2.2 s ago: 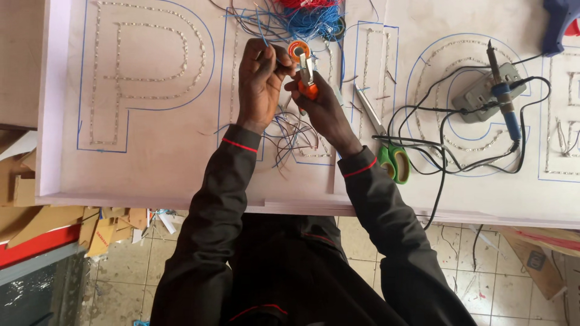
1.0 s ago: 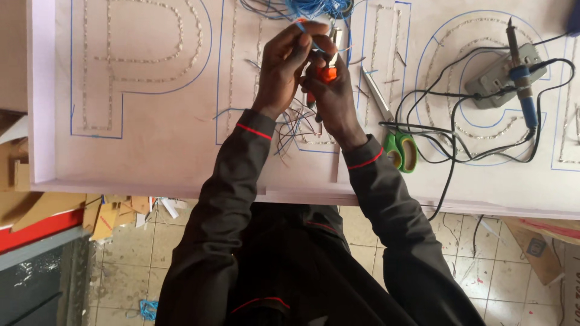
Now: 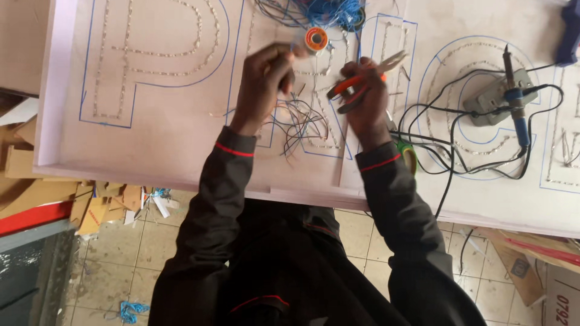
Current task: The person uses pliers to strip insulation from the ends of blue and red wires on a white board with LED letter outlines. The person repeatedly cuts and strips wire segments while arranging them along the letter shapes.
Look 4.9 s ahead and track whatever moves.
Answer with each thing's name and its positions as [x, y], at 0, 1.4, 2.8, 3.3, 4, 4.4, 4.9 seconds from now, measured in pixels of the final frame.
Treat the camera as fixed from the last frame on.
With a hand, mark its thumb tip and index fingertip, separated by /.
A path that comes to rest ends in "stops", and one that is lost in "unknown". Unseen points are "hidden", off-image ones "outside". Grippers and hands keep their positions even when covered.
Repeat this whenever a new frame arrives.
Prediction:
orange-handled pliers: [368, 77] [351, 76] [331, 84] [329, 83] [346, 96] [379, 77] [370, 79]
short blue wire piece: hidden [307, 44] [319, 44] [321, 43] [309, 34] [301, 68] hidden
left hand: [286, 51]/[299, 50] [306, 46]/[307, 46] [314, 51]/[312, 56] [316, 51]/[316, 55] [315, 36]/[322, 43] [295, 59]/[302, 72] [291, 45]/[302, 40]
right hand: [356, 72]/[366, 65] [338, 89]/[341, 65] [317, 99]/[318, 77] [314, 84]/[327, 89] [327, 89]/[329, 92] [373, 64]/[371, 69] [361, 67]/[363, 69]

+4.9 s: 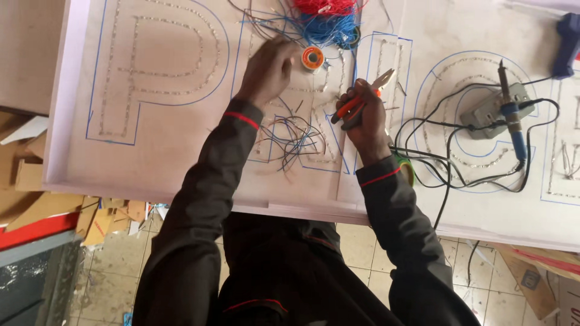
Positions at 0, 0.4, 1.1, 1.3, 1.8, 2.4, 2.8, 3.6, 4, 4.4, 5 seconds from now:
orange-handled pliers: [366, 94] [373, 95] [328, 103] [316, 107] [322, 102] [325, 103] [329, 104] [322, 103] [330, 106] [355, 93] [375, 89]
short blue wire piece: hidden hidden [259, 38] [280, 52] [310, 75] [314, 77] [322, 75] [295, 58] [265, 54] [294, 92] hidden
left hand: [289, 63]/[300, 58] [284, 45]/[289, 45] [270, 52]/[268, 51] [286, 66]/[286, 63] [314, 84]/[310, 78] [314, 86]/[313, 82] [321, 85]/[319, 82] [298, 66]/[300, 74] [268, 66]/[273, 70] [294, 88]/[296, 95] [264, 63]/[272, 60]
right hand: [358, 83]/[360, 85] [367, 82]/[360, 85] [315, 120]/[313, 95] [306, 126]/[300, 102] [306, 113]/[305, 100] [309, 109]/[312, 100] [311, 109]/[317, 101] [303, 105]/[313, 112] [312, 115]/[321, 112] [344, 83]/[350, 78] [374, 75]/[370, 73]

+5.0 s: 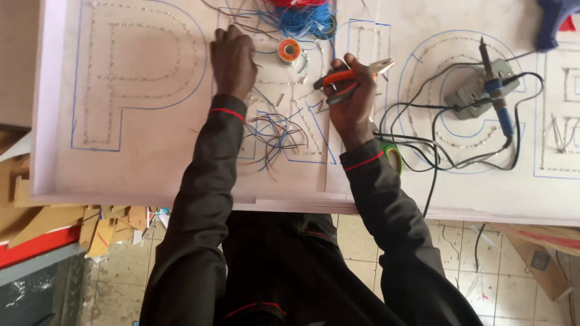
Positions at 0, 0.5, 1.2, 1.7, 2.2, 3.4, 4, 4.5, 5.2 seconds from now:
orange-handled pliers: [355, 76] [314, 82] [301, 91] [307, 90] [307, 97] [356, 79] [311, 82] [313, 83] [303, 89]
short blue wire piece: hidden [235, 46] [274, 42] [274, 52] [274, 51] hidden hidden hidden hidden
short dark red wire piece: hidden hidden hidden hidden hidden [229, 29] [292, 62] [280, 65] [240, 42]
left hand: [245, 60]/[253, 56] [233, 39]/[225, 35] [275, 53]/[272, 51] [282, 62]/[291, 50] [280, 56]/[292, 61] [231, 47]/[236, 47] [284, 66]/[290, 66] [278, 72]/[287, 70] [241, 50]/[242, 45]
right hand: [353, 62]/[349, 61] [303, 90]/[294, 67] [287, 107]/[279, 85] [289, 96]/[291, 95] [290, 97]/[294, 99] [361, 63]/[349, 61] [300, 102]/[294, 72] [300, 103]/[294, 74] [292, 97]/[286, 77]

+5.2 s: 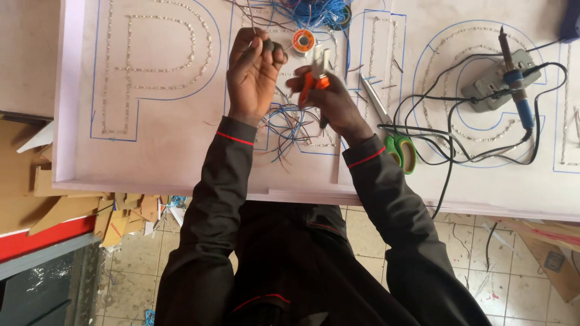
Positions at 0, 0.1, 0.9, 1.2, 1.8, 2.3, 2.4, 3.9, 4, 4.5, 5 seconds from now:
orange-handled pliers: [316, 81] [309, 86] [318, 83] [317, 85] [329, 86] [369, 74] [370, 71] [310, 81] [313, 78] [309, 83] [314, 81]
short dark red wire piece: [256, 34] [263, 39] [272, 43] [288, 51] [293, 35] [306, 89] [299, 104] hidden hidden hidden hidden
short dark red wire piece: hidden hidden hidden hidden hidden hidden hidden [266, 46] [274, 49] [279, 53] [283, 41]
left hand: [256, 41]/[257, 37] [264, 46]/[268, 42] [275, 49]/[285, 52] [290, 55]/[302, 50] [295, 37]/[307, 35] [300, 79]/[310, 90] [302, 101]/[301, 118] [258, 37]/[255, 36] [263, 40]/[261, 39] [279, 46]/[277, 48] [292, 49]/[291, 48]
right hand: [305, 90]/[299, 70] [299, 104]/[289, 80] [297, 87]/[296, 79] [295, 96]/[304, 91] [318, 84]/[318, 82] [365, 58]/[365, 65] [366, 59]/[367, 60] [297, 98]/[288, 74] [299, 96]/[291, 72] [293, 99]/[286, 74] [295, 86]/[296, 82]

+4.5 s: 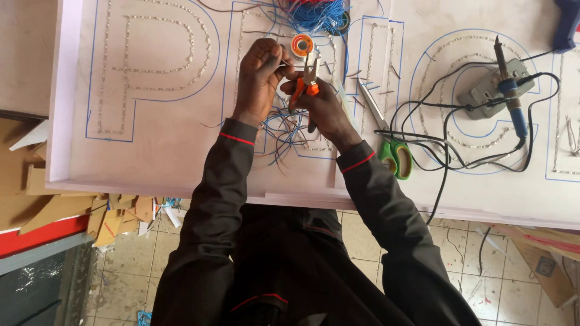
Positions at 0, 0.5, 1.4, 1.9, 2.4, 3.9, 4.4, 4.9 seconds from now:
orange-handled pliers: [308, 86] [314, 84] [332, 90] [361, 72] [348, 75] [318, 81] stops
short dark red wire piece: [279, 56] [284, 45] [271, 41] [289, 89] hidden hidden hidden hidden
short blue wire piece: hidden hidden hidden hidden hidden [281, 68] [287, 84] [274, 62]
left hand: [280, 50]/[277, 52] [292, 53]/[292, 52] [278, 42]/[278, 43] [289, 88]/[283, 96] [256, 42]/[263, 37] [306, 70]/[309, 66] [310, 73]/[313, 70] [301, 66]/[303, 58]
right hand: [293, 102]/[286, 77] [294, 90]/[296, 86] [311, 85]/[310, 88] [359, 57]/[356, 61] [354, 54]/[341, 53] [299, 94]/[298, 70] [304, 78]/[306, 62] [302, 75]/[309, 76]

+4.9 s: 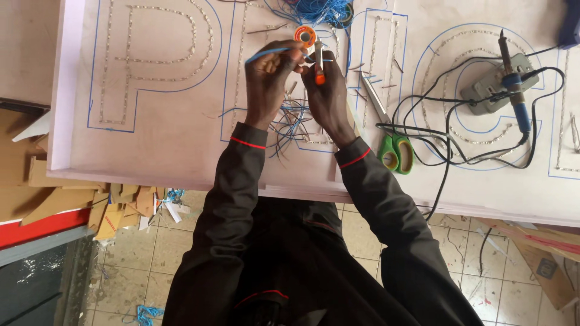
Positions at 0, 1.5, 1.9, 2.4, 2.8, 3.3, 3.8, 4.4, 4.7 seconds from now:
orange-handled pliers: [320, 75] [322, 74] [317, 78] [314, 78] [321, 92] [362, 68] [367, 69] [333, 69] [319, 76]
short blue wire piece: [276, 51] [302, 75] [300, 40] [291, 34] [263, 29] [295, 94] hidden hidden hidden
short dark red wire piece: hidden hidden hidden hidden hidden hidden [234, 4] [287, 37] [300, 54]
left hand: [303, 55]/[305, 47] [303, 75]/[315, 55] [308, 47]/[312, 37] [293, 33]/[295, 43] [259, 35]/[270, 41] [295, 94]/[277, 108] [248, 17]/[251, 7] [279, 36]/[280, 34] [310, 59]/[313, 51]
right hand: [304, 66]/[311, 67] [300, 83]/[309, 77] [300, 93]/[305, 80] [307, 90]/[318, 85] [304, 94]/[317, 93] [362, 53]/[353, 52] [356, 66]/[362, 51] [319, 82]/[320, 58] [306, 91]/[306, 63]

